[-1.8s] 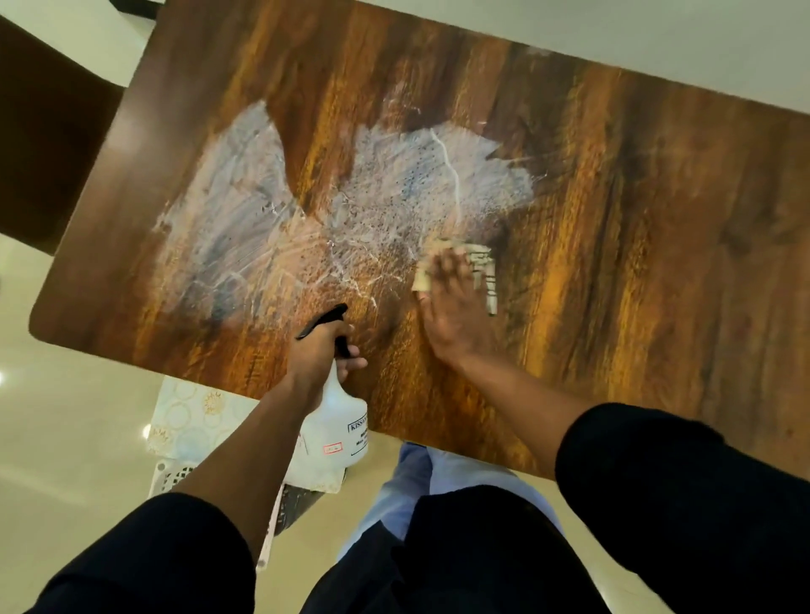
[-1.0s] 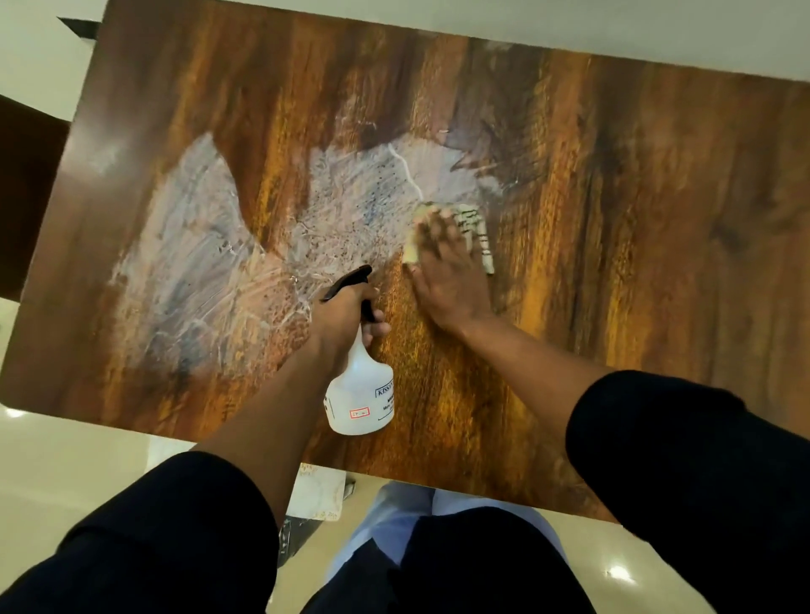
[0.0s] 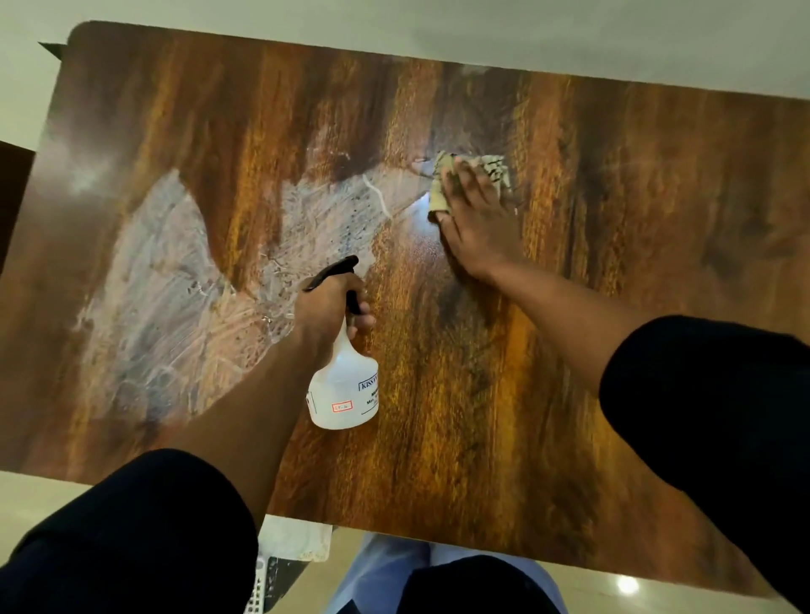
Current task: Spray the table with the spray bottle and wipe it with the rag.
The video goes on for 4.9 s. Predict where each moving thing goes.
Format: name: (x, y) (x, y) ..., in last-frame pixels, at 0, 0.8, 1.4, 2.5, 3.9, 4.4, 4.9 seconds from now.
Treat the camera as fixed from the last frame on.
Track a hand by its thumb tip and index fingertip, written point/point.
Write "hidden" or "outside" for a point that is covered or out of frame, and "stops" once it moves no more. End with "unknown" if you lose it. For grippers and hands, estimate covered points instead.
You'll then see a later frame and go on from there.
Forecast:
white spray bottle with black trigger: (343, 366) (316, 369) (295, 356) (289, 287) (306, 274) (253, 360) (218, 399)
beige checkered rag: (470, 185) (424, 166) (433, 146) (327, 93) (342, 96) (360, 148) (327, 190)
left hand: (359, 287)/(363, 298) (321, 287)/(321, 280) (298, 275)/(303, 263) (293, 206)/(298, 205) (313, 194)/(315, 186) (251, 273)/(246, 251) (222, 311)/(227, 298)
right hand: (442, 213)/(451, 167) (383, 186)/(402, 146) (393, 161)/(414, 122) (306, 127)/(307, 85) (311, 129)/(314, 88) (330, 176)/(340, 132) (311, 224)/(310, 178)

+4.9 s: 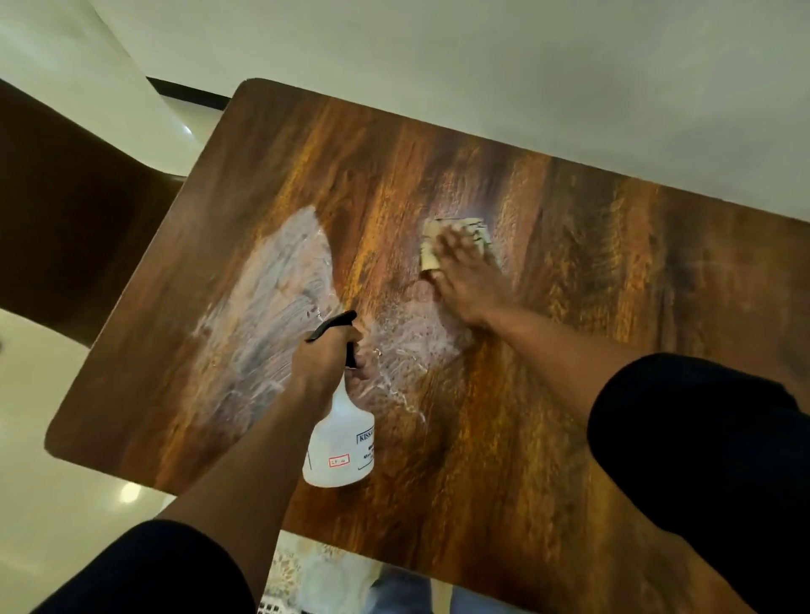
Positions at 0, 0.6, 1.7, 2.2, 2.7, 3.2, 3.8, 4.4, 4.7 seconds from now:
white spray bottle with black trigger: (339, 422) (335, 486) (333, 523) (314, 530) (273, 551) (260, 568) (230, 565) (197, 567) (182, 569)
beige checkered rag: (456, 244) (424, 328) (514, 354) (365, 446) (369, 390) (361, 354) (291, 380) (253, 377) (236, 333)
left hand: (356, 337)/(362, 326) (359, 396)/(366, 394) (350, 435)/(355, 441) (309, 436)/(316, 439) (269, 460)/(274, 463) (250, 470)/(248, 477) (214, 473)/(222, 479) (181, 478)/(185, 490) (167, 479)/(169, 491)
right hand: (435, 271)/(439, 232) (408, 364)/(405, 319) (482, 368)/(507, 333) (347, 494)/(336, 445) (337, 428)/(346, 381) (338, 390)/(343, 342) (275, 419)/(268, 369) (246, 419)/(231, 375) (210, 369)/(215, 323)

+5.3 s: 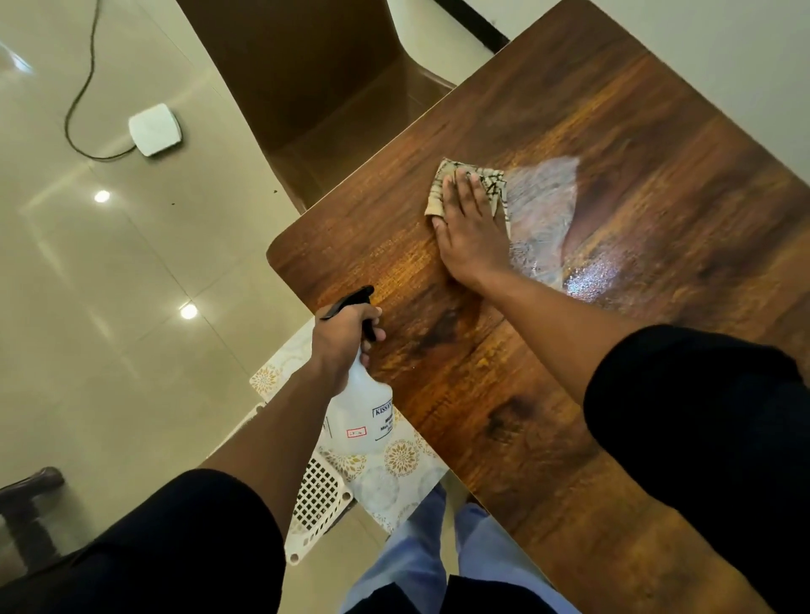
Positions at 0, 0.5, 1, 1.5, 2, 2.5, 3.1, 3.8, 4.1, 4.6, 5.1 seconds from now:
white spray bottle with black trigger: (357, 391) (364, 381) (409, 367) (430, 367) (428, 353) (430, 340) (428, 311) (401, 306) (406, 300) (421, 309) (424, 309)
beige checkered rag: (467, 192) (430, 277) (510, 259) (636, 270) (599, 251) (514, 238) (577, 206) (513, 177) (477, 186) (620, 156) (508, 181)
left hand: (374, 312)/(377, 323) (386, 304)/(388, 317) (445, 297)/(443, 308) (476, 301)/(472, 310) (469, 283)/(461, 289) (471, 270)/(467, 282) (473, 240)/(463, 231) (440, 234)/(439, 242) (445, 226)/(443, 235) (459, 235)/(456, 243) (463, 234)/(458, 244)
right hand: (437, 218)/(451, 177) (423, 322)/(406, 281) (477, 286)/(488, 244) (594, 275)/(627, 248) (566, 270)/(592, 234) (480, 267)/(492, 225) (535, 216)/(565, 186) (474, 198)/(489, 162) (454, 219)/(455, 179) (582, 162)/(611, 137) (478, 207)/(486, 167)

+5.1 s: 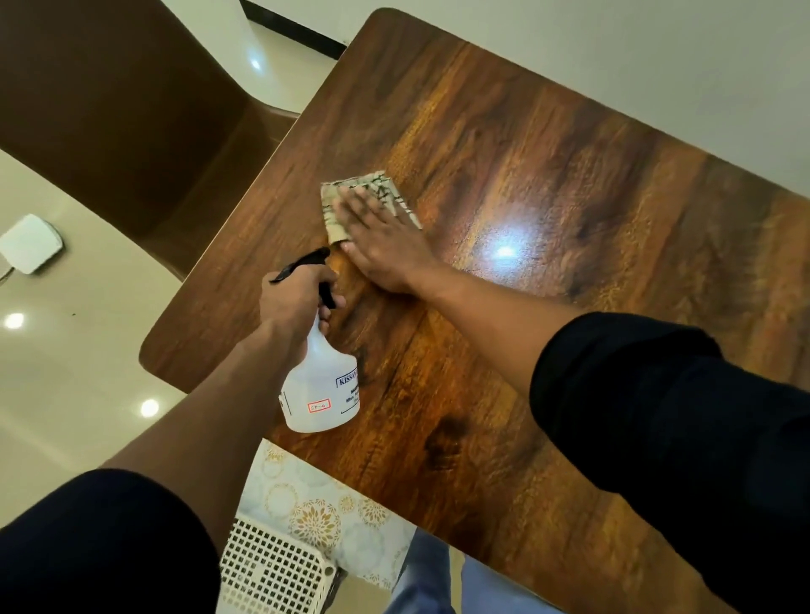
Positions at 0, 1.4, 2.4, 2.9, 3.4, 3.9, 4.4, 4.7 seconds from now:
white spray bottle with black trigger: (319, 365) (378, 395) (319, 284) (278, 281) (276, 308) (268, 374) (324, 440) (392, 488)
beige checkered rag: (367, 206) (568, 248) (466, 119) (323, 154) (450, 90) (307, 206) (399, 269) (496, 335)
left hand: (332, 276)/(333, 286) (398, 305)/(400, 315) (326, 203)/(331, 214) (292, 201)/(295, 213) (289, 225)/(294, 231) (282, 283)/(287, 296) (337, 346)/(342, 353) (413, 393)/(419, 384)
right hand: (346, 241)/(343, 198) (533, 263)/(561, 227) (435, 136)/(449, 101) (305, 190)/(294, 152) (418, 107)/(435, 75) (300, 244)/(281, 204) (381, 307)/(373, 262) (471, 369)/(473, 320)

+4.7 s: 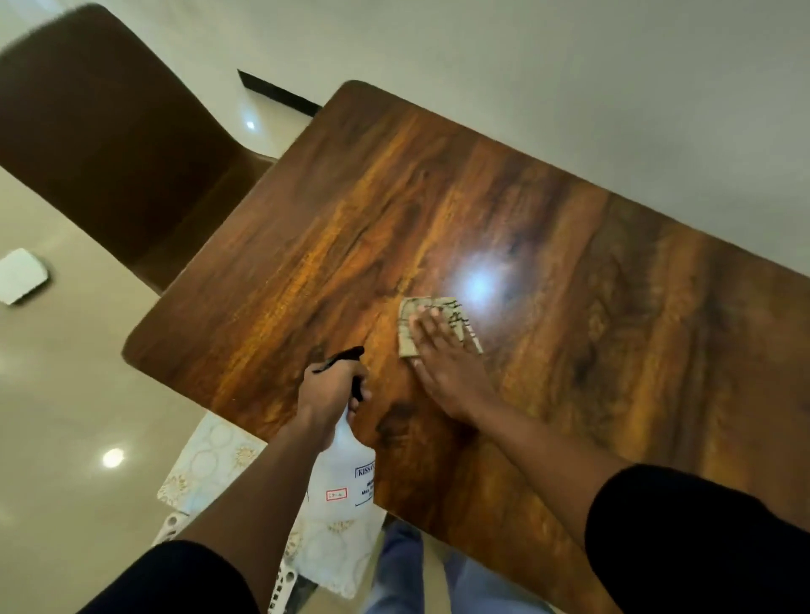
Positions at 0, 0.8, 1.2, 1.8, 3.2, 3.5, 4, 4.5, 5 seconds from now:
white spray bottle with black trigger: (342, 456) (509, 558) outside outside outside outside outside outside outside
beige checkered rag: (435, 327) (663, 438) (666, 531) outside outside outside outside outside outside
left hand: (362, 372)/(368, 366) (544, 470)/(549, 483) (621, 542)/(627, 557) outside outside outside outside outside outside
right hand: (415, 356)/(417, 315) (630, 458)/(647, 418) (645, 571)/(645, 517) outside/(737, 601) outside outside outside outside outside

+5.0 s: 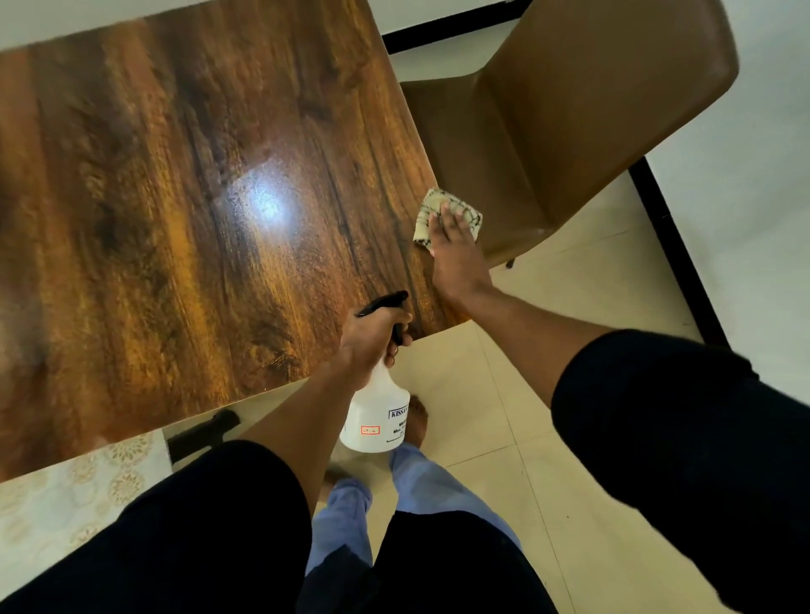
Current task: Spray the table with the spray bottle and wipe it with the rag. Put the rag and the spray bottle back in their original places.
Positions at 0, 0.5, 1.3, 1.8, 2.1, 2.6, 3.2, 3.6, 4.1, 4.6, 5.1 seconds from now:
white spray bottle with black trigger: (376, 392) (376, 412) (328, 305) (313, 276) (312, 246) (340, 219) (358, 286) (274, 317) (131, 545) outside outside
beige checkered rag: (448, 218) (450, 313) (438, 209) (424, 179) (395, 105) (379, 64) (419, 165) (297, 224) (87, 430) outside outside
left hand: (404, 321)/(407, 325) (403, 337)/(405, 339) (339, 235)/(342, 244) (320, 208)/(331, 206) (321, 181)/(326, 185) (340, 152)/(343, 156) (355, 214)/(357, 222) (250, 234)/(255, 239) (42, 478)/(48, 464) outside outside
right hand: (435, 250)/(437, 211) (445, 363)/(435, 319) (420, 237)/(423, 204) (407, 208)/(411, 174) (383, 133)/(380, 103) (374, 94)/(368, 63) (414, 189)/(409, 173) (298, 195)/(288, 194) (72, 437)/(80, 412) outside outside

